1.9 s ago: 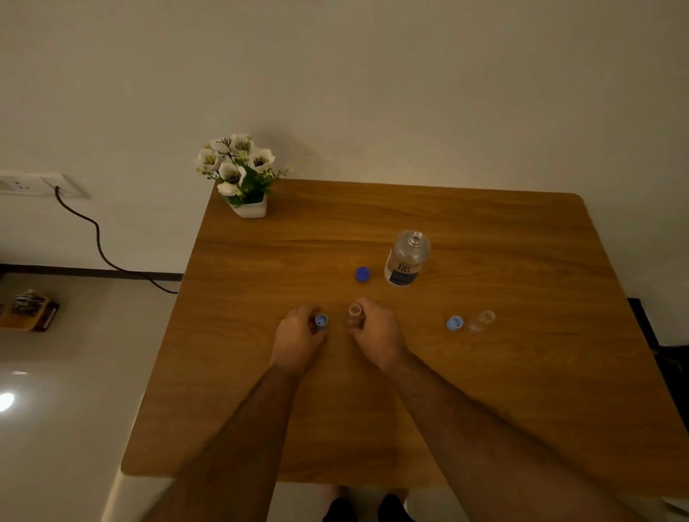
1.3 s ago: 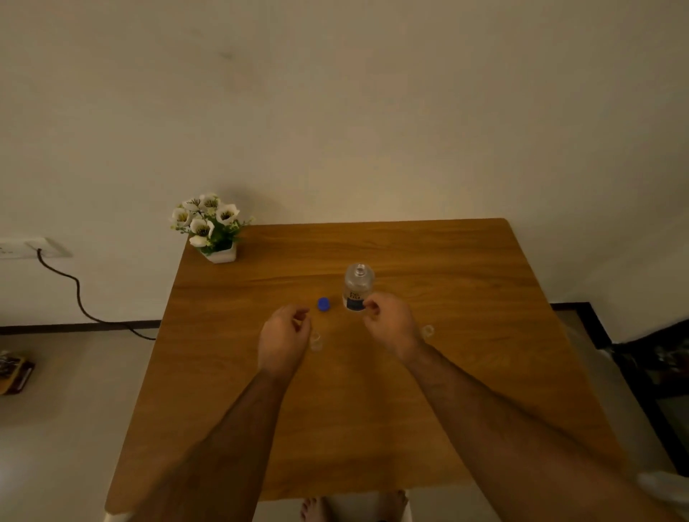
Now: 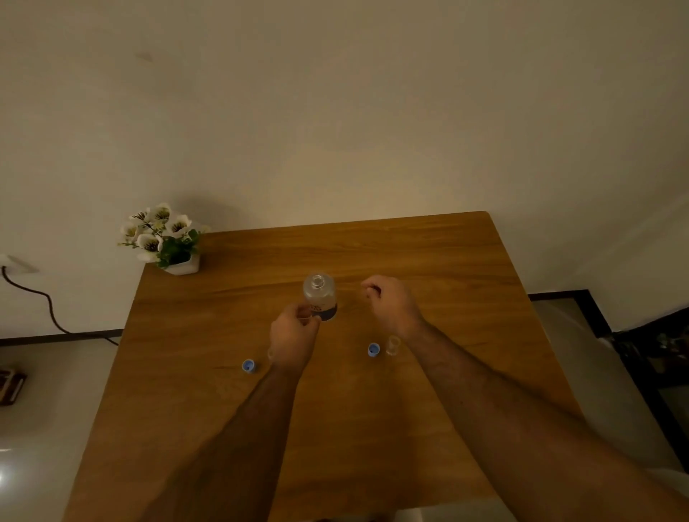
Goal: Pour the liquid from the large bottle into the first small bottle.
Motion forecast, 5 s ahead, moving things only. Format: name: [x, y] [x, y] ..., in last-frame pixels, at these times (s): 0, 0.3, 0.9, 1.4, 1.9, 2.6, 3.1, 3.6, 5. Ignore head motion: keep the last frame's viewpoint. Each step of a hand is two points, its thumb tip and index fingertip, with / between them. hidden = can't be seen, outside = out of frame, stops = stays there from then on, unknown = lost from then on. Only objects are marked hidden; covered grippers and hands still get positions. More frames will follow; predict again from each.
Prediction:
large clear bottle with blue label: [321, 296] [321, 296] [324, 292] [375, 139] outside [478, 74] [426, 198] [415, 244] outside
left hand: [316, 316]/[308, 304] [315, 312]/[295, 289] [314, 300]/[311, 275] [356, 141]/[350, 109] outside [401, 228]/[401, 215] [392, 351]/[384, 321] [398, 342]/[399, 338] outside
right hand: [371, 288]/[363, 284] [336, 313]/[341, 276] [316, 307]/[322, 271] [368, 152]/[379, 117] outside [455, 111]/[491, 39] [410, 220]/[434, 170] [399, 263]/[422, 218] outside

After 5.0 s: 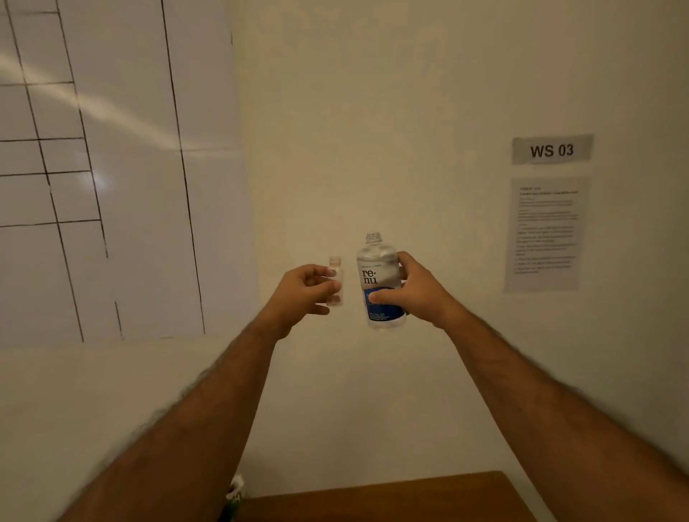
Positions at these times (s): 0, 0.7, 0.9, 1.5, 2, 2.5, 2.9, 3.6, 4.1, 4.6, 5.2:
large clear bottle with blue label: [381, 283] [385, 268] [388, 269] [386, 266] [387, 271] [390, 271] [394, 271] [400, 272] [402, 270] stops
small clear bottle: [335, 282] [332, 259] [335, 261] [337, 265] [334, 268] [338, 270] [338, 275] [341, 282] stops
left hand: [339, 283]/[335, 275] [335, 264]/[337, 255] [334, 268]/[340, 257] [337, 272]/[344, 260] [335, 274]/[343, 262] [337, 276]/[345, 265] [339, 279]/[346, 269] [342, 286]/[348, 276] stops
right hand: [371, 297]/[380, 262] [383, 287]/[382, 249] [387, 287]/[382, 246] [386, 286]/[378, 245] [388, 288]/[379, 250] [390, 289]/[380, 250] [394, 286]/[381, 246] [402, 285]/[385, 250] [403, 283]/[384, 247] [406, 282]/[385, 246] [409, 280]/[386, 246]

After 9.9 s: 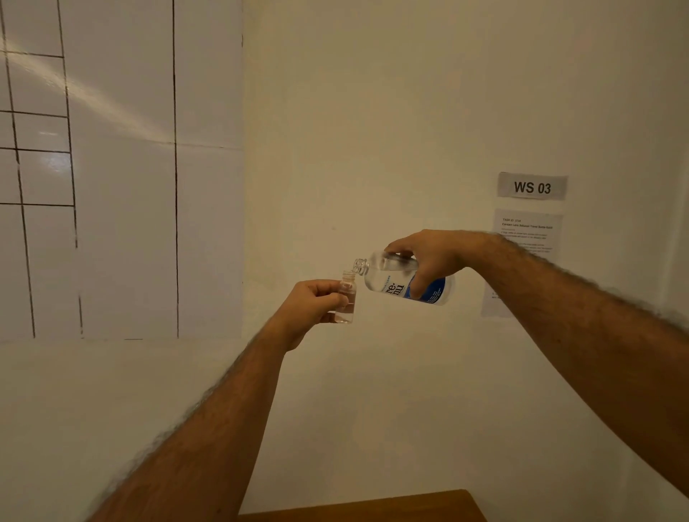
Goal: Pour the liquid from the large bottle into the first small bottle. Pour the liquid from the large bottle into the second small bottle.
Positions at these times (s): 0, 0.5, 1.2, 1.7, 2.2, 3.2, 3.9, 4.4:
large clear bottle with blue label: [406, 277] [406, 277] [401, 283] [393, 308] [392, 350] [407, 469] outside outside
small clear bottle: [346, 297] [345, 297] [345, 296] [349, 304] [358, 335] [369, 495] outside outside
left hand: [343, 303]/[354, 292] [343, 303]/[355, 289] [343, 300]/[355, 287] [347, 308]/[359, 296] [356, 339]/[366, 326] [376, 503]/[368, 484] outside outside
right hand: [409, 292]/[386, 252] [409, 292]/[385, 252] [405, 299]/[385, 264] [394, 328]/[386, 291] [387, 370]/[387, 329] [393, 488]/[411, 446] outside outside

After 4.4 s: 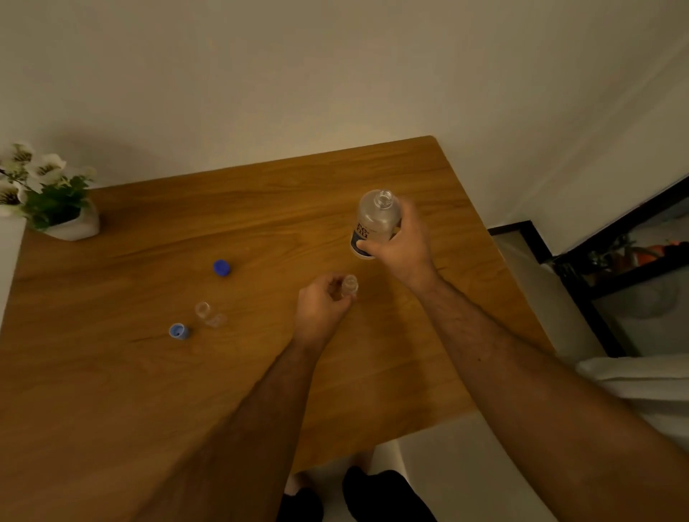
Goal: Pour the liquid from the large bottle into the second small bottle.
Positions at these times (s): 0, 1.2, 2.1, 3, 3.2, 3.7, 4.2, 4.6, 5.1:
large clear bottle with blue label: [375, 224] [378, 219] [246, 206] [250, 227] [244, 184] outside hidden hidden hidden
small clear bottle: [210, 314] [210, 314] [210, 314] [209, 295] [197, 247] outside hidden hidden hidden
left hand: [355, 294]/[348, 277] [345, 289]/[332, 259] [167, 274]/[173, 255] [218, 300]/[215, 288] [209, 253]/[205, 240] outside unknown
right hand: [356, 244]/[386, 202] [357, 240]/[387, 196] [223, 237]/[252, 171] [232, 252]/[253, 192] [223, 213]/[244, 144] outside unknown

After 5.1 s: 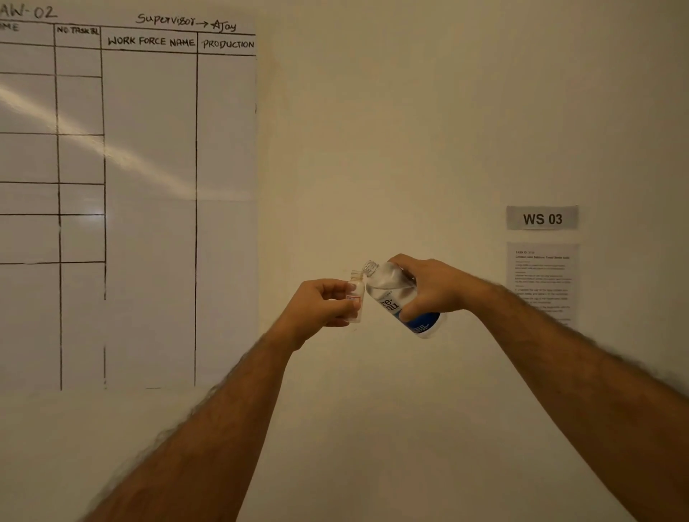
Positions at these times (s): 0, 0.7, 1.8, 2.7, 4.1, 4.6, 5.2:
small clear bottle: [355, 297] [351, 312] [351, 319] [356, 323] [355, 330] stops
left hand: [358, 303]/[356, 288] [353, 320]/[353, 303] [355, 325]/[354, 311] [359, 328]/[358, 315] [359, 336]/[356, 321] stops
right hand: [399, 317]/[387, 273] [405, 321]/[384, 281] [412, 318]/[385, 281] stops

